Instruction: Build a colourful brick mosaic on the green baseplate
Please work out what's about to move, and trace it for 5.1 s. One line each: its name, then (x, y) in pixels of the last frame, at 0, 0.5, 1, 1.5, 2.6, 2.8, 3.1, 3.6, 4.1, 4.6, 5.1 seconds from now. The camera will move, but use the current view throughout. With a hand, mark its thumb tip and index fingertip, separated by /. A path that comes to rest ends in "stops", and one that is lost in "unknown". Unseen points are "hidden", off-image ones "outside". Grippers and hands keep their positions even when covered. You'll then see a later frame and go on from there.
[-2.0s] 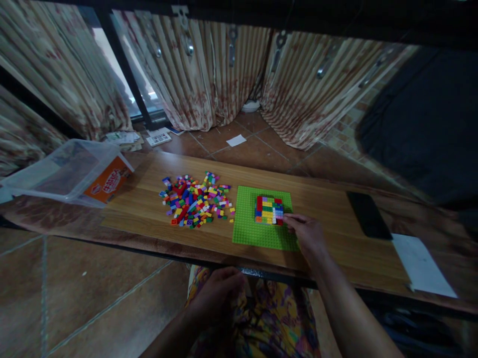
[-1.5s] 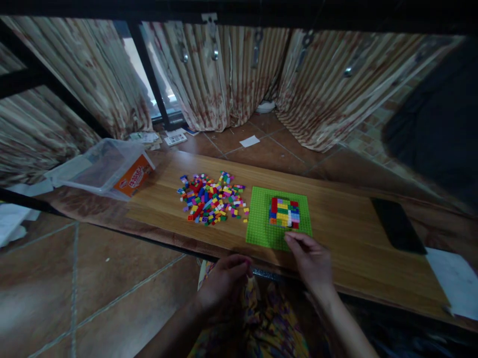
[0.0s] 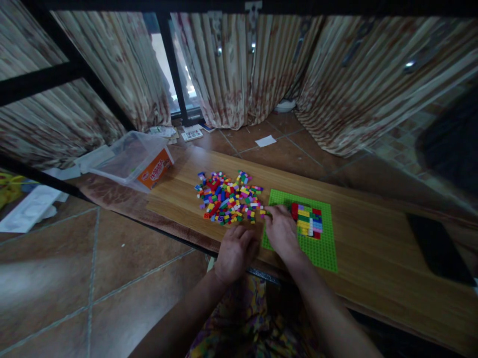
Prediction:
small yellow brick: (262, 212) (258, 216) (269, 220) (327, 246) (322, 234) stops
left hand: (257, 243)/(257, 240) (247, 226)/(251, 221) (230, 224)/(233, 218) (190, 199)/(189, 193) (192, 196)/(193, 193) stops
right hand: (268, 215)/(262, 209) (261, 218)/(256, 214) (271, 225)/(267, 220) (328, 249)/(325, 244) (325, 237)/(318, 231) (326, 238)/(318, 230) (327, 238)/(318, 230) (322, 233)/(318, 230) (322, 231)/(319, 231) stops

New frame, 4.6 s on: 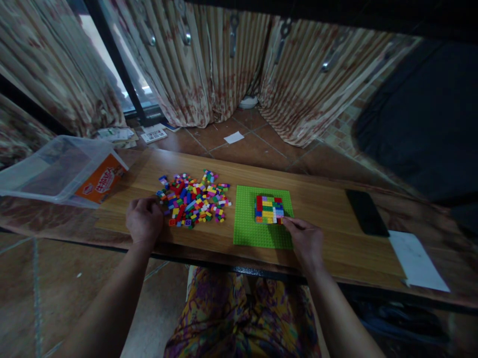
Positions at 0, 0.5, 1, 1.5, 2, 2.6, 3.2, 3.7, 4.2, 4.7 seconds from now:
small yellow brick: hidden hidden (220, 219) (220, 219) (221, 213) (245, 222) (280, 222) stops
right hand: (283, 219)/(282, 218) (284, 217)/(285, 218) (236, 228)/(232, 226) (223, 219)/(216, 218) (226, 215)/(220, 212) (247, 225)/(245, 220) (283, 224)/(277, 218) (282, 222)/(278, 217) (281, 223)/(277, 220) (283, 227)/(281, 221)

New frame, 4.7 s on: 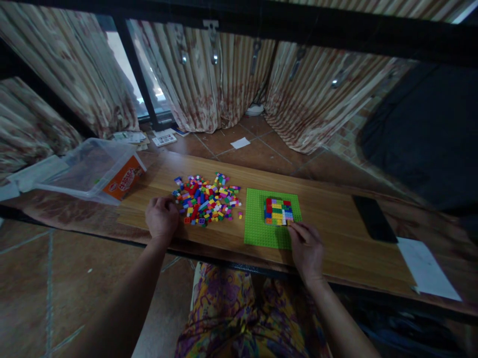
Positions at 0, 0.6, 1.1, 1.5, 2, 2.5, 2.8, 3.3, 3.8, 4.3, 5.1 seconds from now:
small black brick: hidden hidden hidden hidden hidden hidden (216, 193) (264, 217) (287, 221) stops
right hand: (293, 228)/(290, 223) (263, 237)/(257, 232) (243, 220)/(240, 216) (231, 217)/(226, 214) (224, 199)/(218, 198) (220, 197)/(216, 197) (217, 196)/(213, 197) (266, 222)/(261, 218) (290, 221)/(290, 219) (289, 221)/(288, 221) (298, 221)/(298, 223)

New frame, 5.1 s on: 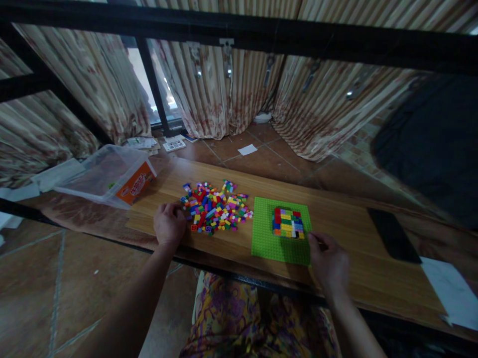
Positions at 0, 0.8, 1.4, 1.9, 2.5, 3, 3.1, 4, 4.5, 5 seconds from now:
right hand: (309, 234)/(309, 235) (300, 231)/(301, 231) (310, 233)/(306, 234) (306, 238)/(305, 232) (257, 245)/(252, 239) (229, 232)/(228, 229) (228, 231)/(228, 229) (229, 225)/(227, 225) (228, 227)/(227, 225) (228, 224)/(223, 220)

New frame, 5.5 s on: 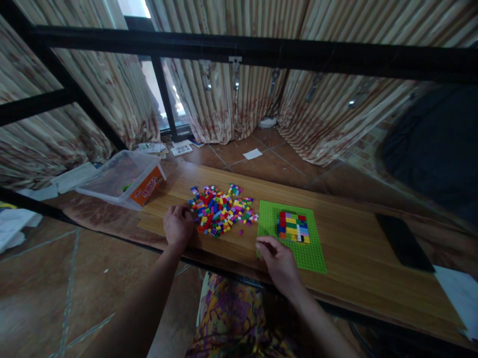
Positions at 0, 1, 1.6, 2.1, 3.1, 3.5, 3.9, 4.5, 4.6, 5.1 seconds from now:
small white brick: (258, 242) (299, 235) stops
dark green brick: hidden hidden hidden hidden (248, 210) (250, 217) (257, 234) (261, 250) (260, 250) (271, 244)
purple brick: hidden hidden hidden hidden hidden (246, 221) (251, 235) (258, 252) (257, 252) (247, 244)
lime green brick: hidden hidden hidden hidden hidden (246, 218) (249, 233) (255, 251) (254, 251) (244, 245)
left hand: (187, 212)/(190, 211) (187, 212)/(190, 211) (187, 212)/(189, 211) (187, 212)/(190, 211) (186, 213)/(190, 212) (185, 211)/(187, 209) (251, 244)/(249, 228) (263, 258)/(263, 255) (263, 259)/(262, 255) (252, 249)/(250, 244)
right hand: (259, 244)/(255, 242) (301, 238)/(295, 236) (297, 233)/(304, 231) (299, 232)/(305, 231) (252, 218)/(240, 213) (251, 221)/(249, 216) (257, 240)/(256, 232) (260, 252)/(258, 248) (260, 253)/(258, 249) (271, 248)/(269, 243)

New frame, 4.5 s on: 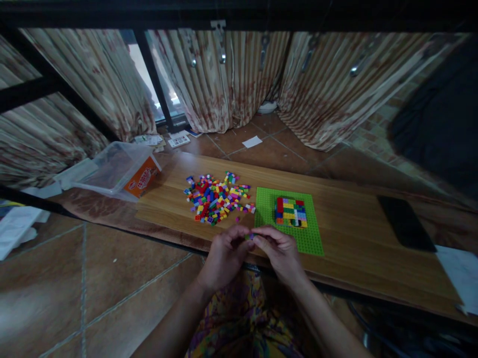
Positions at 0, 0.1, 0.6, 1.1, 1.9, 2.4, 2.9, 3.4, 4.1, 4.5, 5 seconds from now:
dark green brick: (255, 236) (254, 235) (265, 229) (250, 220) hidden hidden (249, 215) (249, 215) (249, 215) (249, 215) hidden
purple brick: (252, 238) (251, 237) (242, 230) (234, 217) (245, 226) (248, 227) (244, 220) stops
lime green brick: (248, 237) (247, 236) (239, 231) (231, 217) (242, 224) (236, 219) (236, 222) (251, 234) (249, 217) (252, 215) (244, 209)
left hand: (256, 243)/(257, 240) (256, 243)/(255, 240) (246, 235)/(244, 230) (233, 220)/(235, 215) (247, 227)/(243, 225) (235, 224)/(236, 220) (237, 226)/(238, 216) (253, 240)/(254, 231) (230, 231)/(236, 223) (212, 234)/(215, 230) (232, 224)/(233, 225)
right hand: (253, 237)/(251, 233) (253, 238)/(251, 234) (265, 233)/(263, 228) (250, 224)/(244, 215) (247, 224)/(244, 221) (246, 229)/(242, 224) (248, 225)/(243, 219) (253, 238)/(249, 233) (252, 219)/(247, 217) (254, 216)/(249, 215) (246, 214)/(242, 213)

